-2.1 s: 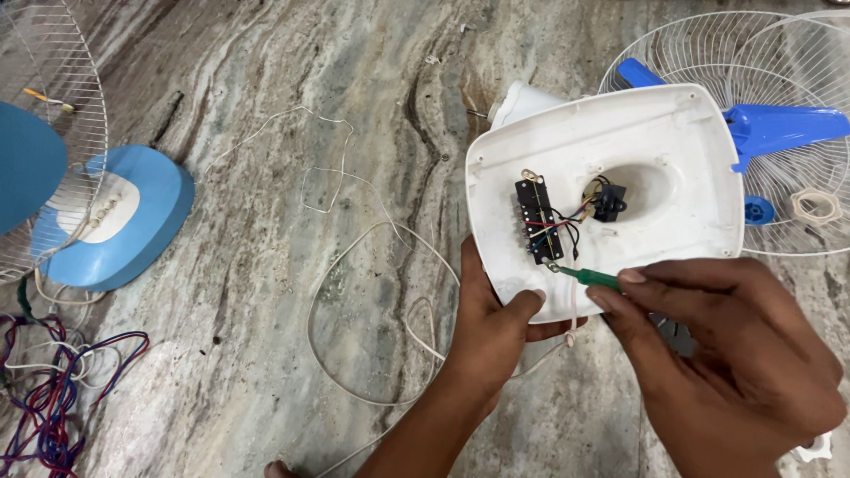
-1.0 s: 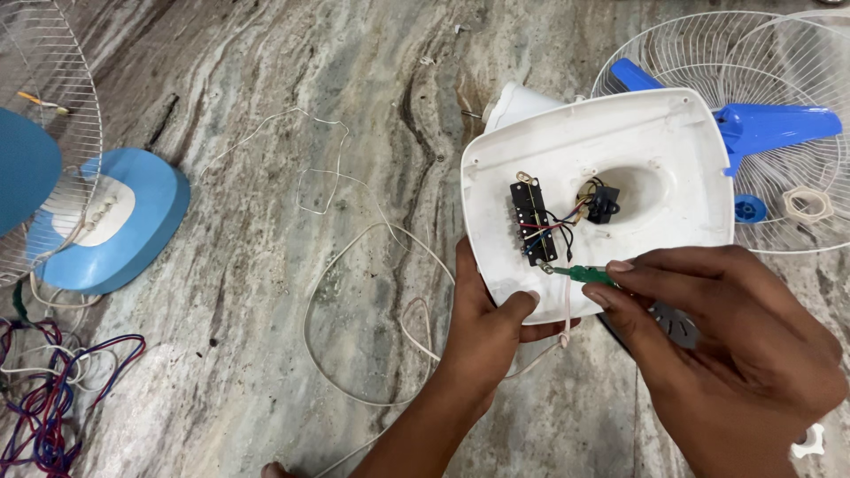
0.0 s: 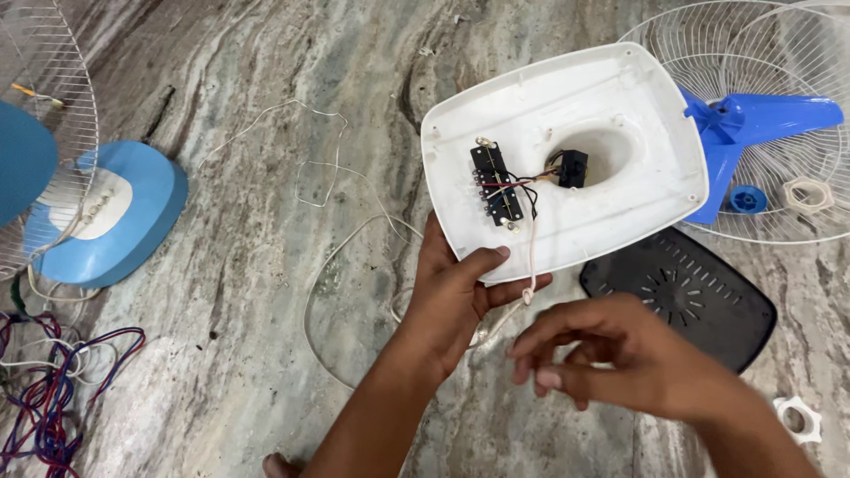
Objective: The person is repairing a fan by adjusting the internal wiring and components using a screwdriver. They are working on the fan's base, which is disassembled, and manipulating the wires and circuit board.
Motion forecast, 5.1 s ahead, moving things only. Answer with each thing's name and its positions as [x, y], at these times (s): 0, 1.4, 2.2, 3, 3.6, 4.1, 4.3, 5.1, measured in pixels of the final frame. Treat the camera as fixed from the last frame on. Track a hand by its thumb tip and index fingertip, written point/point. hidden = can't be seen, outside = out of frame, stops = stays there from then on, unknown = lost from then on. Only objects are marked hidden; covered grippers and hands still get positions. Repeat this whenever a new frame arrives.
white plastic fan base: [564, 162] [558, 213] [573, 214] [558, 195] [578, 164] [588, 166] [583, 189] [572, 155]
green-handled screwdriver: hidden outside hidden hidden [639, 286] [666, 250] [680, 248] [634, 201]
black switch assembly with blue buttons: [495, 183] [502, 227] [521, 212] [505, 212] [517, 184] [523, 187] [526, 202] [511, 176]
small black capacitor: [572, 169] [574, 210] [586, 217] [574, 194] [588, 161] [604, 167] [598, 189] [586, 152]
left hand: [498, 251]/[470, 190] [503, 300]/[482, 231] [506, 270]/[492, 244] [516, 288]/[507, 231] [510, 246]/[494, 201] [515, 257]/[495, 198] [516, 264]/[503, 210] [500, 237]/[478, 190]
right hand: [550, 380]/[527, 365] outside/[659, 461] outside outside [609, 286]/[616, 263] [645, 251]/[640, 223] [655, 239]/[643, 220] [625, 251]/[629, 208]

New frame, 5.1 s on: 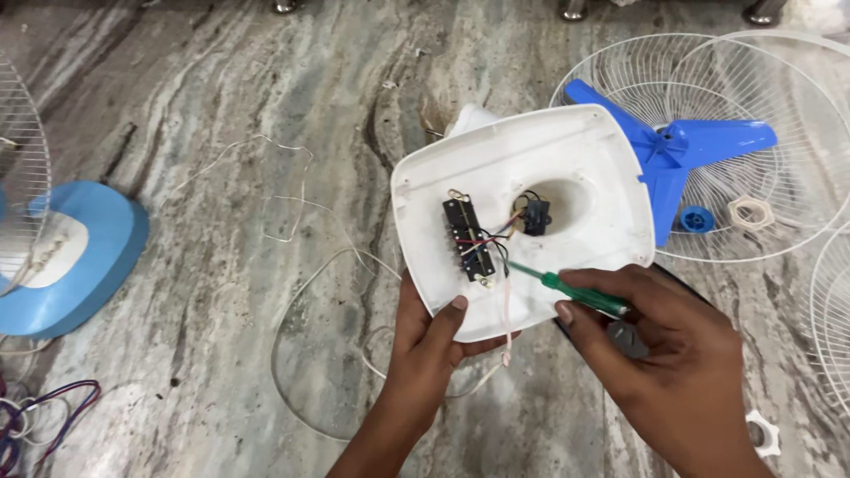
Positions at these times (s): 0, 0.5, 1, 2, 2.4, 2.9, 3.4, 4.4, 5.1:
green-handled screwdriver: [568, 288] [553, 310] [556, 301] [532, 306] [542, 309] [554, 307] [550, 305] [556, 305] [548, 308]
black switch assembly with blue buttons: [467, 239] [473, 245] [479, 238] [473, 239] [475, 241] [478, 243] [482, 245] stops
left hand: [458, 300]/[438, 250] [463, 308]/[440, 253] [469, 300]/[449, 250] [465, 303]/[444, 254] [466, 305]/[448, 257] [468, 306]/[448, 257] stops
right hand: [571, 320]/[573, 278] [564, 324]/[570, 297] [569, 315]/[575, 290] [553, 345]/[545, 316] [573, 338]/[570, 307] [569, 323]/[586, 294] [566, 316]/[574, 297] [572, 333]/[579, 298] [565, 342]/[551, 293]

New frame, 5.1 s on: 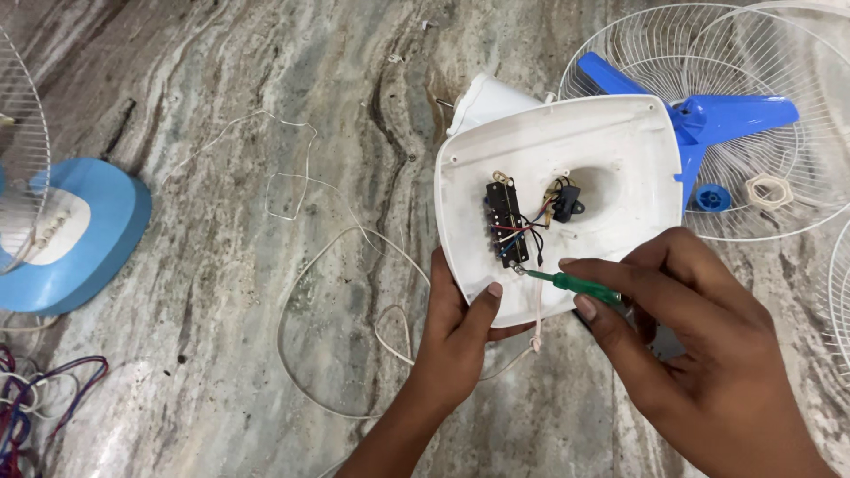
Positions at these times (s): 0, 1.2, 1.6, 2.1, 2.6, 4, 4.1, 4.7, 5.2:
white plastic fan base: [558, 207] [561, 208] [563, 212] [565, 217] [558, 212] [559, 211] [554, 209] [563, 217] [580, 240]
green-handled screwdriver: [574, 284] [585, 282] [580, 287] [581, 293] [573, 292] [682, 223] [674, 215] [655, 235] [637, 252]
black switch assembly with blue buttons: [506, 223] [509, 224] [513, 227] [515, 231] [507, 227] [509, 225] [506, 223] [516, 228] [539, 242]
small black capacitor: [566, 203] [571, 202] [572, 205] [572, 208] [567, 205] [568, 204] [566, 202] [574, 207] [592, 224]
left hand: [492, 289]/[471, 235] [498, 289]/[473, 233] [501, 289]/[482, 242] [500, 292]/[481, 241] [492, 288]/[473, 237] [493, 289]/[474, 235] [492, 285]/[473, 235] [500, 287]/[484, 238] [518, 296]/[499, 240]
right hand: [591, 318]/[577, 269] [590, 298]/[606, 268] [586, 307]/[597, 278] [589, 318]/[580, 266] [589, 327]/[586, 291] [693, 236]/[686, 214] [691, 238]/[683, 216] [628, 278]/[638, 266] [616, 297]/[626, 301]

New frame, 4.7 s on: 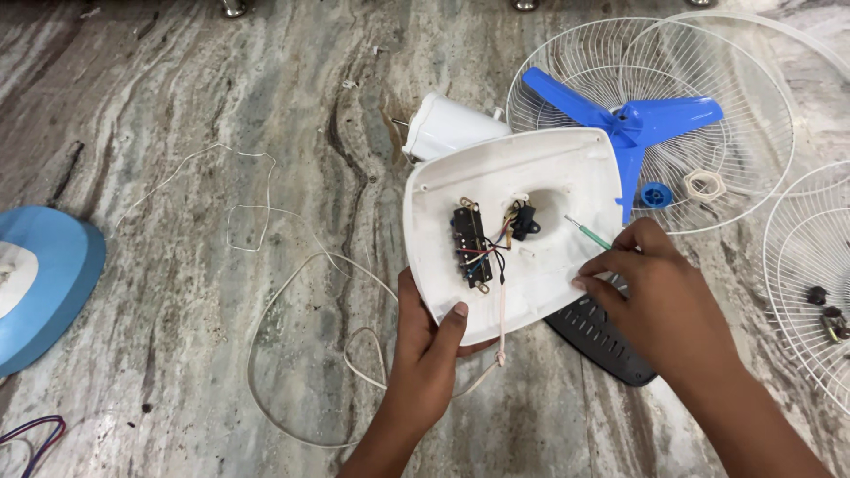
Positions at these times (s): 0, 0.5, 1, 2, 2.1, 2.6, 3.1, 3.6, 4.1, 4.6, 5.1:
white plastic fan base: [514, 232] [538, 251] [540, 247] [533, 234] [521, 220] [488, 225] [475, 214] [513, 237] [533, 234] [518, 243] [470, 228]
green-handled screwdriver: [602, 242] [589, 258] [845, 203] outside [838, 298] [684, 404] [557, 252] [549, 261] [528, 268] [548, 264] [618, 215]
black switch assembly with blue buttons: [471, 246] [494, 257] [493, 257] [485, 249] [472, 238] [435, 242] [426, 230] [471, 254] [499, 255] [505, 250] [561, 223]
small black capacitor: [523, 222] [548, 235] [559, 229] [564, 221] [553, 207] [511, 214] [494, 200] [526, 218] [536, 221] [530, 215] [511, 219]
left hand: [460, 305]/[441, 258] [479, 312]/[457, 259] [478, 313]/[449, 267] [467, 311]/[429, 258] [455, 303]/[418, 252] [415, 280]/[400, 249] [382, 255]/[393, 235] [432, 281]/[431, 256] [466, 294]/[468, 269] [439, 285]/[434, 262] [372, 275]/[380, 250]
right hand: [581, 285]/[589, 273] [574, 302]/[584, 305] [794, 259]/[810, 254] outside [806, 340]/[803, 321] [663, 414]/[652, 377] [544, 267]/[539, 224] [496, 264]/[520, 237] [487, 270]/[514, 244] [505, 264]/[520, 245] [581, 223]/[575, 216]

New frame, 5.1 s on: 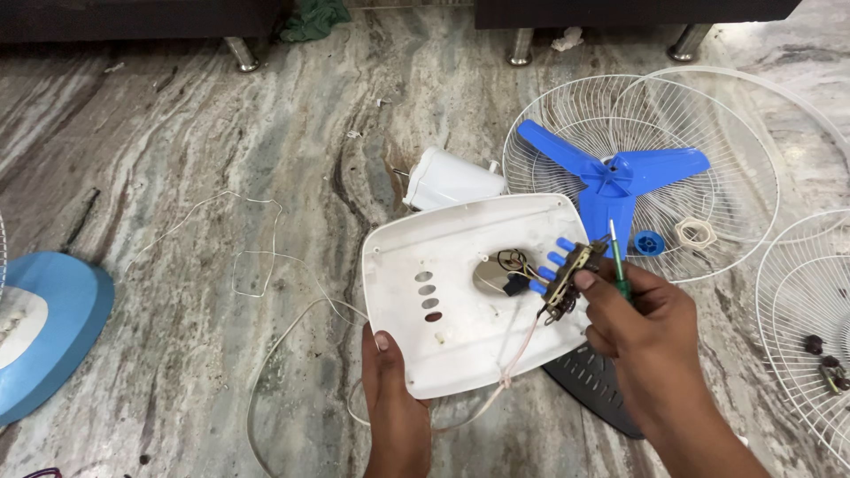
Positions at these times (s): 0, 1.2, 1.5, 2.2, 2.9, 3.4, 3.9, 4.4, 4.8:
white plastic fan base: [475, 292] [493, 317] [498, 325] [446, 297] [383, 363] [383, 363] [404, 372] [451, 334] [456, 269]
green-handled screwdriver: [620, 276] [526, 342] [518, 333] [645, 269] [612, 271] [623, 273] [635, 275] [631, 266] [606, 285]
black switch assembly with blue buttons: [564, 279] [537, 413] [535, 417] [510, 392] [440, 460] [440, 460] [440, 460] [494, 446] [542, 360]
small black capacitor: [515, 284] hidden hidden [498, 323] [392, 409] [392, 409] [421, 417] [454, 373] [475, 303]
left hand: [378, 334]/[386, 304] [389, 325]/[412, 315] [399, 327]/[419, 322] [343, 321]/[367, 312] [250, 299]/[196, 255] [283, 289]/[279, 268] [346, 337]/[352, 313] [349, 309]/[368, 317] [393, 319]/[390, 301]
right hand: [584, 283]/[578, 275] [509, 359]/[505, 319] [519, 351]/[513, 311] [604, 278]/[593, 265] [585, 272]/[579, 256] [602, 305]/[619, 262] [606, 283]/[618, 256] [585, 284]/[587, 239] [603, 263]/[578, 266]

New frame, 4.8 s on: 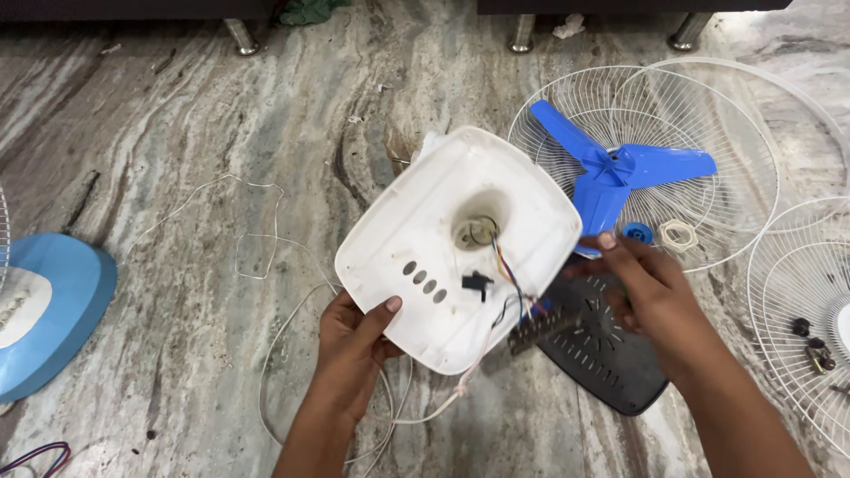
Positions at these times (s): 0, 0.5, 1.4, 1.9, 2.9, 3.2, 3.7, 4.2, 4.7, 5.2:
white plastic fan base: [458, 250] [458, 243] [468, 245] [493, 261] [501, 267] [519, 278] [486, 245] [489, 245] [491, 255] [501, 261]
green-handled screwdriver: [605, 269] [575, 290] [618, 280] [641, 252] [659, 247] [581, 281] [599, 287] [545, 303] [603, 280] [606, 281]
black switch assembly with blue buttons: [542, 327] [523, 335] [564, 297] [590, 268] [614, 270] [517, 294] [462, 296] [432, 285] [421, 286] [431, 303]
small black capacitor: [477, 283] [461, 274] [472, 276] [505, 286] [511, 292] [513, 289] [518, 284] [515, 293] [542, 263] [546, 267]
left hand: [396, 298]/[393, 282] [403, 301]/[388, 276] [416, 300]/[398, 272] [448, 317]/[425, 270] [456, 316]/[438, 284] [473, 329]/[454, 294] [420, 301]/[410, 273] [410, 301]/[409, 274] [402, 303]/[409, 271] [408, 304]/[425, 279]
right hand: [602, 246]/[578, 250] [548, 310]/[536, 296] [570, 297]/[581, 297] [597, 264]/[598, 270] [607, 256]/[614, 256] [524, 302]/[548, 273] [543, 294]/[551, 261] [519, 311]/[524, 285] [553, 287]/[568, 257] [556, 284]/[569, 257]

